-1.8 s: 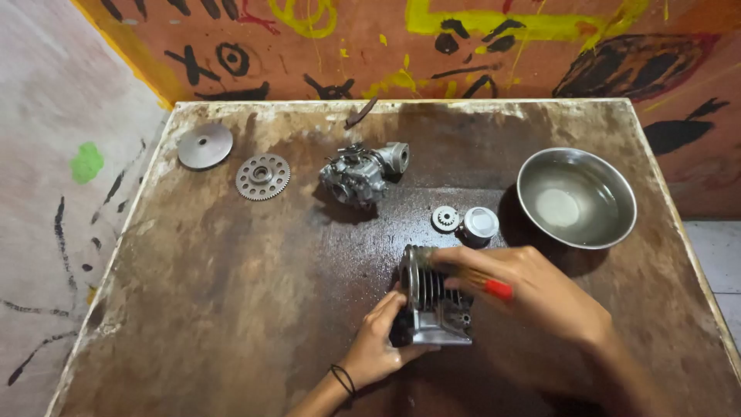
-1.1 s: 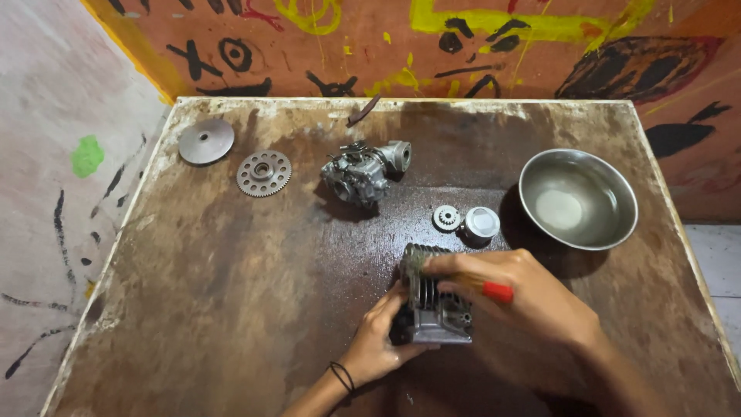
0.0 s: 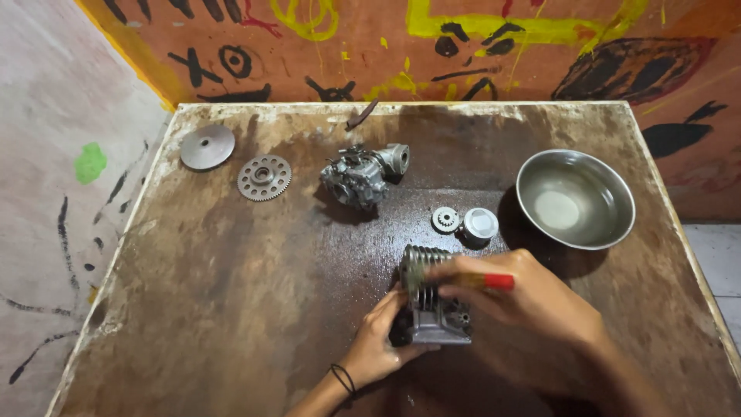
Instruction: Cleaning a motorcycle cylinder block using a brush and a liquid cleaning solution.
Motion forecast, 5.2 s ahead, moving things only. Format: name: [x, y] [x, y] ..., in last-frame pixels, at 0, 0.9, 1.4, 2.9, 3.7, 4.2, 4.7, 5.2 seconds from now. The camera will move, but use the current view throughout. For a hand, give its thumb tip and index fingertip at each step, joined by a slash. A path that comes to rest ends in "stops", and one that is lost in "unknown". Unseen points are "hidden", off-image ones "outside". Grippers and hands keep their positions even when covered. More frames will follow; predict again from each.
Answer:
yellow paintbrush with red tip: [465, 279] [475, 272] [483, 243] [491, 301] [509, 274] [521, 259] [517, 247] [501, 260]
left hand: [436, 350]/[419, 289] [435, 350]/[422, 306] [436, 350]/[424, 293] [438, 351]/[423, 307] [435, 351]/[422, 309] [436, 351]/[424, 308] [437, 352]/[426, 305] [438, 351]/[427, 302]
right hand: [449, 297]/[433, 276] [453, 298]/[437, 282] [459, 269]/[445, 253] [506, 322]/[484, 302] [501, 305]/[487, 295] [512, 292]/[510, 285] [504, 280]/[494, 271] [487, 280]/[478, 263]

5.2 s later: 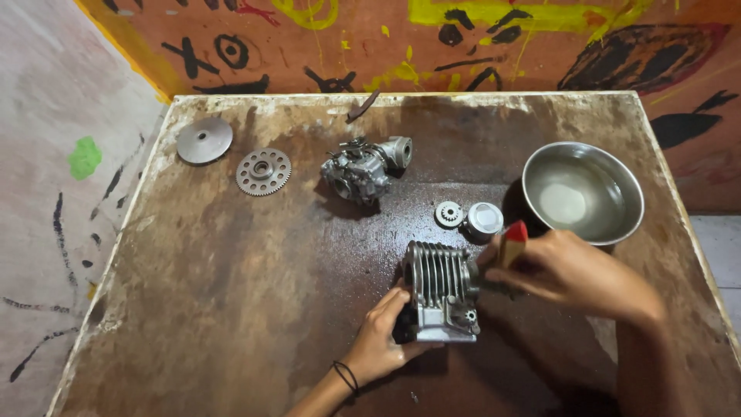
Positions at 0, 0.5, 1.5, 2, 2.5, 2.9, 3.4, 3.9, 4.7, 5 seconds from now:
yellow paintbrush with red tip: [505, 254] [509, 236] [477, 294] [473, 309] [483, 279] [485, 292] [484, 281] [531, 331] [514, 285] [513, 282]
right hand: [490, 274]/[482, 257] [493, 273]/[489, 256] [468, 316]/[447, 292] [474, 330]/[444, 301] [465, 314]/[451, 294] [474, 315]/[452, 296] [468, 316]/[448, 300] [499, 336]/[470, 326] [465, 292]/[455, 273] [462, 303]/[453, 299]

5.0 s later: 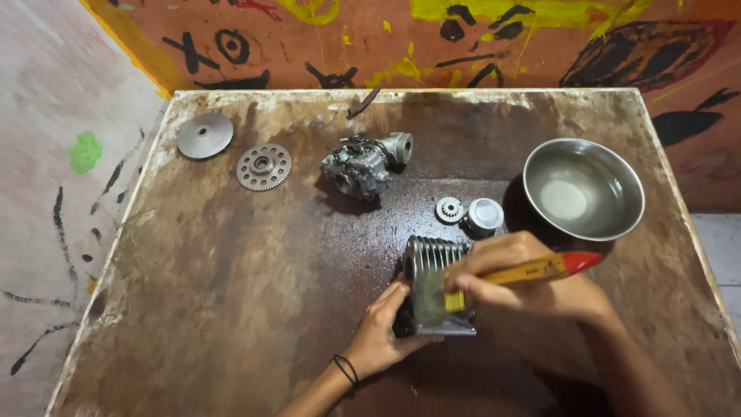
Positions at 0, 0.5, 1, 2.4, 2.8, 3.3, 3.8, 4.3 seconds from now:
yellow paintbrush with red tip: [512, 276] [499, 261] [513, 259] [519, 267] [522, 253] [523, 251] [532, 247] [585, 228]
left hand: [436, 341]/[423, 291] [439, 340]/[425, 276] [439, 341]/[420, 277] [439, 343]/[416, 271] [438, 342]/[416, 273] [438, 345]/[416, 276] [413, 303]/[413, 292] [437, 273]/[441, 265]
right hand: [461, 297]/[452, 293] [460, 258]/[452, 254] [467, 254]/[458, 248] [469, 282]/[461, 283] [472, 268]/[464, 267] [481, 247]/[469, 241] [492, 259]/[481, 260] [525, 220]/[515, 218]

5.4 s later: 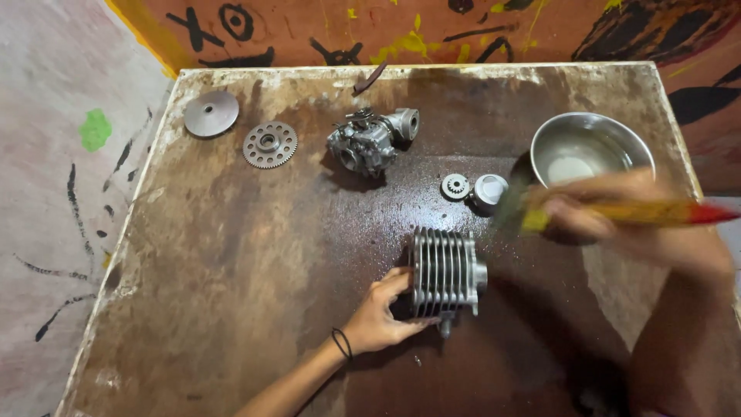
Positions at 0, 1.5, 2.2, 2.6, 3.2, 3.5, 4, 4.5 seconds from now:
yellow paintbrush with red tip: [614, 213] [657, 132] [563, 222] [506, 256] [481, 274] [481, 266] [467, 285] [492, 246]
right hand: [552, 208]/[540, 191] [652, 109]/[653, 102] [541, 234]/[554, 209] [480, 287]/[452, 257] [468, 291]/[447, 264] [468, 278]/[451, 253] [465, 307]/[440, 280] [471, 280]/[457, 257]

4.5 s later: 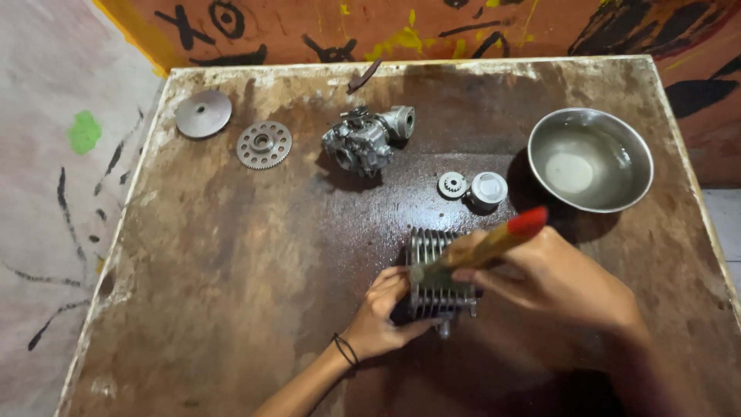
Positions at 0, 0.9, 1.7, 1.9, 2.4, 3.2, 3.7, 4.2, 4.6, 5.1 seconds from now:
yellow paintbrush with red tip: [486, 248] [489, 272] [492, 297] [492, 278] [503, 285] [489, 283] [496, 266] [504, 258] [489, 269] [476, 276]
left hand: [434, 324]/[431, 279] [436, 325]/[432, 280] [435, 324]/[431, 280] [433, 325]/[432, 284] [434, 325]/[432, 283] [433, 324]/[432, 284] [434, 331]/[432, 279] [416, 315]/[428, 281] stops
right hand: [466, 283]/[451, 260] [476, 287]/[461, 264] [490, 309]/[448, 267] [494, 294]/[448, 254] [486, 300]/[452, 271] [469, 310]/[444, 284] [472, 291]/[449, 264] [480, 284]/[450, 260] [470, 298]/[448, 277] [470, 306]/[450, 288]

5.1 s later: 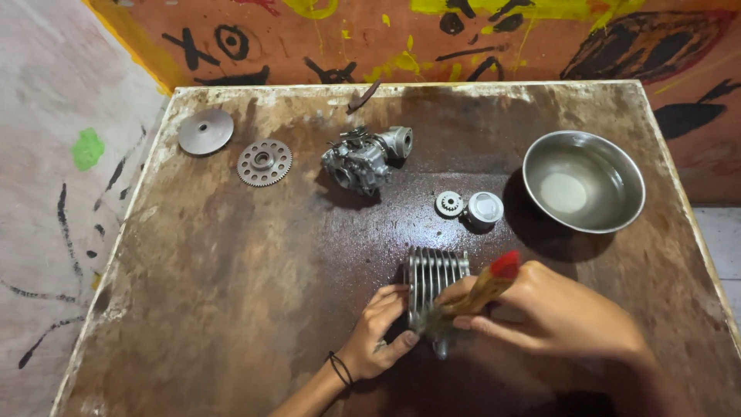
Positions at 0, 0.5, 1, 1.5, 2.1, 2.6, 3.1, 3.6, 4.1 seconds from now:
yellow paintbrush with red tip: [474, 297] [480, 280] [468, 296] [470, 291] [491, 260] [472, 283] [478, 278] [491, 254] [488, 244]
left hand: [413, 336]/[429, 306] [417, 336]/[429, 304] [418, 337]/[431, 304] [403, 322]/[425, 310] [403, 315]/[426, 305] [404, 317]/[421, 321] [403, 315]/[420, 320] [404, 314]/[423, 310] [402, 312]/[421, 310]
right hand: [468, 326]/[449, 308] [466, 317]/[445, 294] [465, 325]/[447, 307] [462, 323]/[440, 302] [470, 297]/[454, 278] [468, 316]/[451, 297] [467, 309]/[447, 288] [466, 293]/[452, 276] [465, 274]/[455, 250]

